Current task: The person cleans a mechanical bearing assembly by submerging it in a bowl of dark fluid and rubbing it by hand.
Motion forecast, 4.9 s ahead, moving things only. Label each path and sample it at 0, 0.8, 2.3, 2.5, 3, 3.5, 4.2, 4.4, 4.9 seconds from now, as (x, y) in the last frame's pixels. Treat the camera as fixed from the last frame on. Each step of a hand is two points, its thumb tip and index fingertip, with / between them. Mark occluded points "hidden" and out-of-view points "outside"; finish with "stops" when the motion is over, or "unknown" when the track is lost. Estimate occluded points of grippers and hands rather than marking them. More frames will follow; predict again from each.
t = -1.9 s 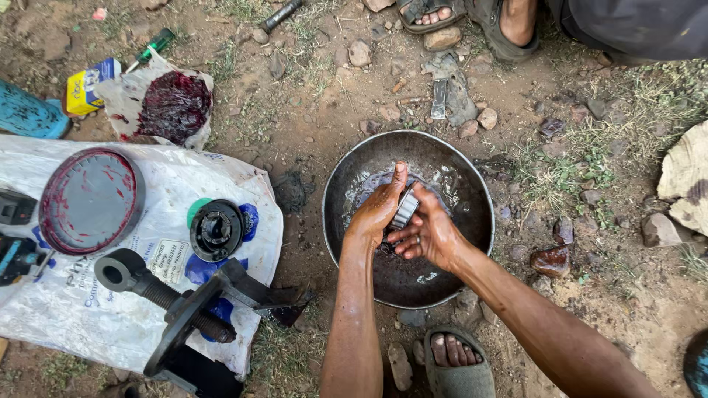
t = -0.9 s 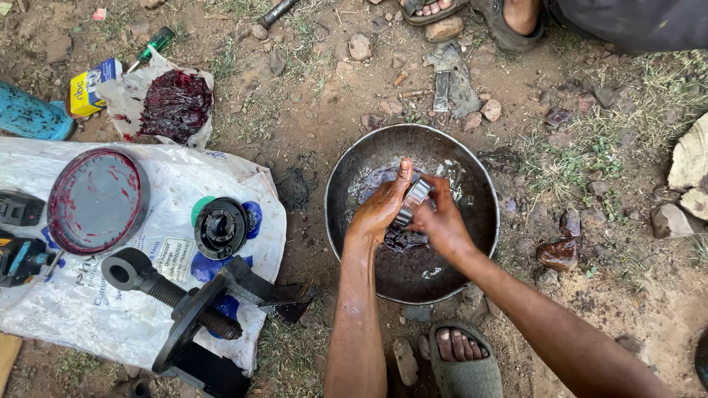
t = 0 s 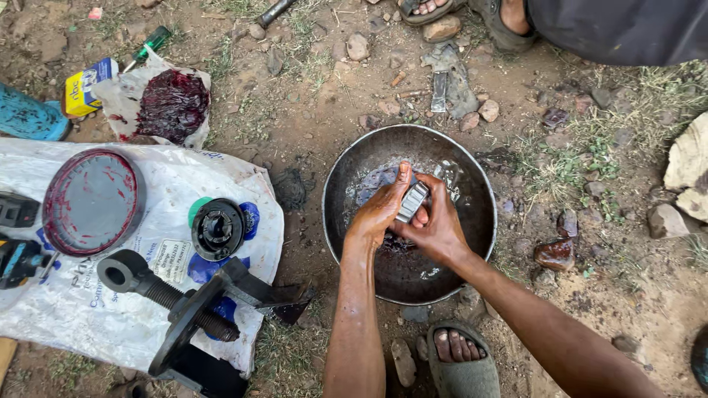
steel tapered roller bearing: (412, 202) (413, 201) (427, 179) (417, 178) (425, 199) (419, 201) (413, 212) (414, 210) (416, 202)
left hand: (405, 168)/(423, 208) (405, 167)/(424, 200) (410, 165)/(411, 179) (401, 158)/(423, 177) (392, 159)/(426, 191) (389, 157)/(423, 186) (392, 161)/(422, 197) (394, 161)/(423, 189) (392, 163)/(426, 186)
right hand: (401, 216)/(427, 179) (416, 204)/(417, 198) (420, 195)/(430, 193) (418, 204)/(425, 194) (420, 217)/(423, 172) (414, 227)/(416, 171) (406, 215)/(421, 169) (403, 221)/(417, 164) (403, 215)/(419, 171)

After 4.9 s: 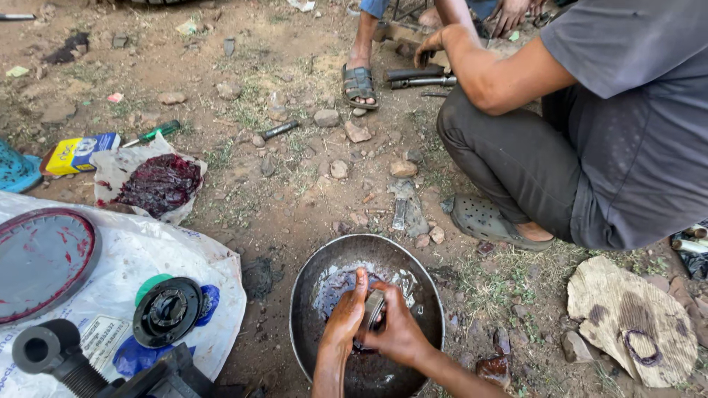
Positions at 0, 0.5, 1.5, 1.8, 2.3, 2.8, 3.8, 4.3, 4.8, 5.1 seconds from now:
steel tapered roller bearing: (374, 311) (368, 318) (370, 321) (373, 318) (369, 321) (367, 317) (368, 322) (360, 318) (357, 315) (360, 307)
dark soaked cleaning rag: (363, 345) (363, 345) (363, 345) (363, 345) (363, 345) (363, 345) (363, 345) (363, 345) (363, 345) (375, 327)
left hand: (358, 272)/(382, 297) (355, 275)/(376, 301) (351, 275)/(371, 297) (353, 277)/(371, 317) (350, 277)/(371, 309) (350, 276)/(370, 306) (352, 277)/(372, 312) (343, 276)/(371, 310) (344, 285)/(364, 310) (346, 282)/(366, 301)
right hand: (361, 322)/(378, 282) (372, 302)/(376, 300) (354, 345)/(372, 289) (355, 339)/(383, 291) (355, 343)/(375, 295) (364, 316)/(372, 305) (366, 309)/(376, 300) (393, 293)/(369, 327) (369, 344)/(373, 311) (377, 342)/(370, 318)

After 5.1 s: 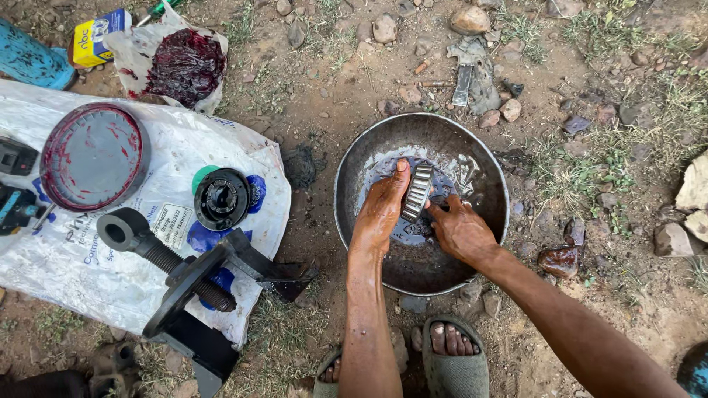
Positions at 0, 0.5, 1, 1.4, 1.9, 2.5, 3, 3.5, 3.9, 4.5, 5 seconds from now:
steel tapered roller bearing: (417, 192) (415, 191) (398, 180) (412, 186) (430, 187) (424, 197) (424, 192) (415, 203) (425, 196) (427, 202) (446, 190)
dark soaked cleaning rag: (434, 219) (420, 225) (438, 217) (440, 213) (391, 212) (395, 218) (417, 198) (455, 175) (429, 197) (438, 211) (465, 193)
left hand: (401, 164)/(425, 185) (390, 166)/(422, 188) (358, 171)/(405, 173) (378, 178)/(417, 172) (392, 173)/(427, 182) (383, 183)/(423, 176) (405, 183)/(420, 181) (406, 169)/(420, 188) (404, 167)/(417, 202) (411, 175)/(416, 199) (419, 171)/(434, 207)
right hand: (435, 225)/(429, 201) (423, 223)/(418, 208) (441, 203)/(429, 196) (448, 185)/(454, 179) (407, 182)/(402, 184) (403, 173)/(423, 197) (430, 173)/(428, 153) (454, 153)/(455, 142) (448, 213)/(416, 161) (445, 224)/(420, 180) (429, 197)/(425, 180)

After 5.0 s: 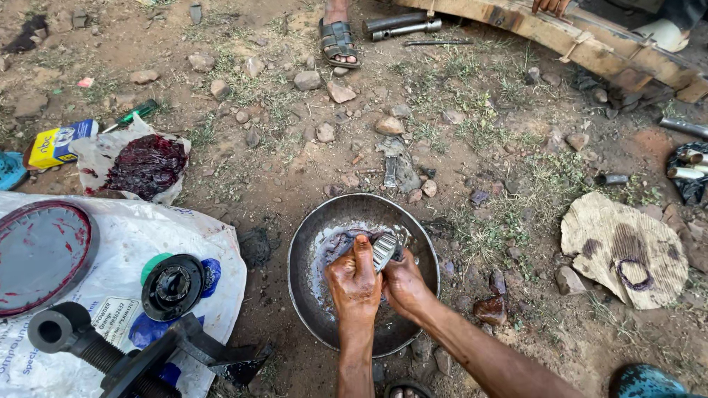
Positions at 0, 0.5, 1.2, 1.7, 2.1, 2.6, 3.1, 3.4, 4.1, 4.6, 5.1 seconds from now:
steel tapered roller bearing: (382, 252) (380, 246) (380, 245) (374, 250) (376, 262) (371, 262) (379, 264) (379, 264) (381, 266) (374, 268) (348, 290)
dark soaked cleaning rag: (396, 252) (401, 242) (400, 243) (389, 245) (396, 237) (378, 235) (392, 244) (398, 229) (401, 242) (408, 236) (382, 258)
left hand: (359, 238)/(375, 268) (353, 230)/(376, 241) (344, 231)/(377, 254) (350, 220)/(372, 258) (331, 233)/(357, 244) (335, 247)/(365, 233) (343, 244)/(358, 218) (341, 249)/(359, 221) (343, 252)/(363, 223) (334, 254)/(357, 226) (338, 259)/(340, 253)
right hand: (370, 263)/(366, 250) (380, 251)/(377, 232) (374, 252)/(376, 242) (389, 261)/(374, 228) (383, 229)/(380, 231) (372, 236)/(363, 228) (380, 209)/(374, 222) (382, 184)/(398, 224) (378, 195)/(403, 234) (392, 193)/(402, 223) (380, 264)/(369, 242)

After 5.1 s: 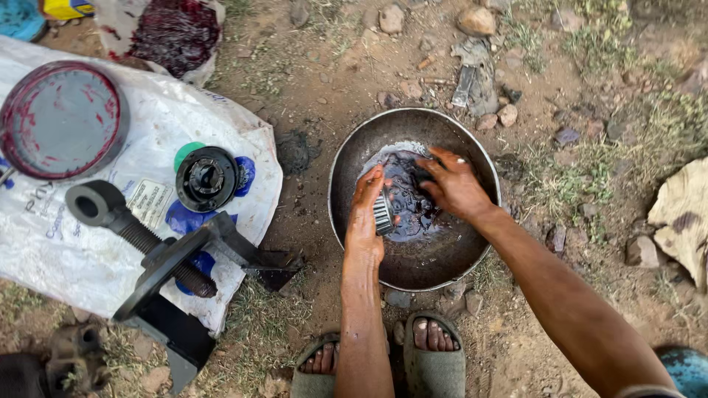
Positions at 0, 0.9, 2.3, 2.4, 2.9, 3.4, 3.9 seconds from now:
steel tapered roller bearing: (383, 212) (368, 207) (376, 200) (377, 198) (374, 187) (389, 184) (399, 182)
dark soaked cleaning rag: (426, 181) (391, 207) (407, 182) (406, 182) (417, 179) (446, 164) (440, 173)
left hand: (379, 177)/(381, 169) (353, 174)/(358, 163) (361, 168)/(371, 158) (363, 165)/(370, 159) (353, 157)/(363, 152) (366, 154)/(383, 147) (377, 153)/(398, 152)
right hand: (421, 187)/(415, 160) (382, 220)/(373, 193) (396, 209)/(391, 170) (396, 211)/(387, 179) (424, 169)/(413, 154) (468, 126)/(432, 136) (420, 163)/(412, 154)

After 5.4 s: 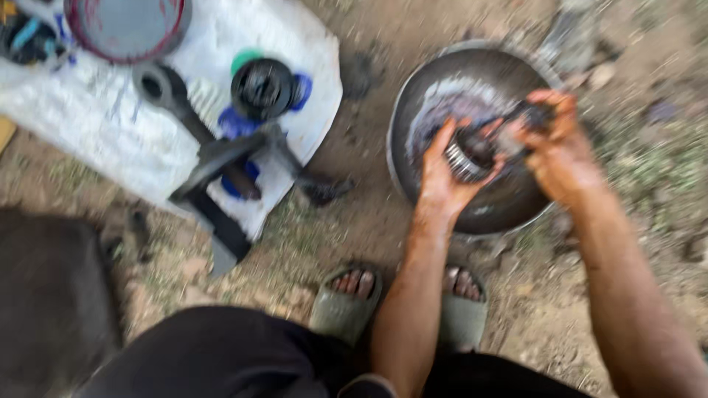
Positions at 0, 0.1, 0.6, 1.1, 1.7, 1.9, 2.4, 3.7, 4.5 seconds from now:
steel tapered roller bearing: (470, 154) (471, 157) (470, 148) (450, 157) (445, 157) (443, 154) (458, 161) (499, 163) (503, 167)
dark soaked cleaning rag: (534, 117) (531, 123) (529, 135) (478, 131) (468, 156) (477, 166) (536, 140) (527, 154) (522, 144)
left hand: (446, 126)/(465, 126) (446, 126)/(463, 125) (452, 117)/(466, 114) (436, 116)/(452, 120) (428, 119)/(445, 127) (425, 118)/(440, 125) (437, 123)/(453, 136) (479, 129)/(505, 136) (486, 117)/(503, 131)
right hand: (513, 134)/(533, 100) (510, 134)/(525, 107) (517, 146)/(529, 119) (467, 173)/(465, 135) (467, 169)/(449, 141) (492, 174)/(470, 147) (536, 120)/(517, 116) (521, 102)/(521, 138) (547, 105)/(516, 122)

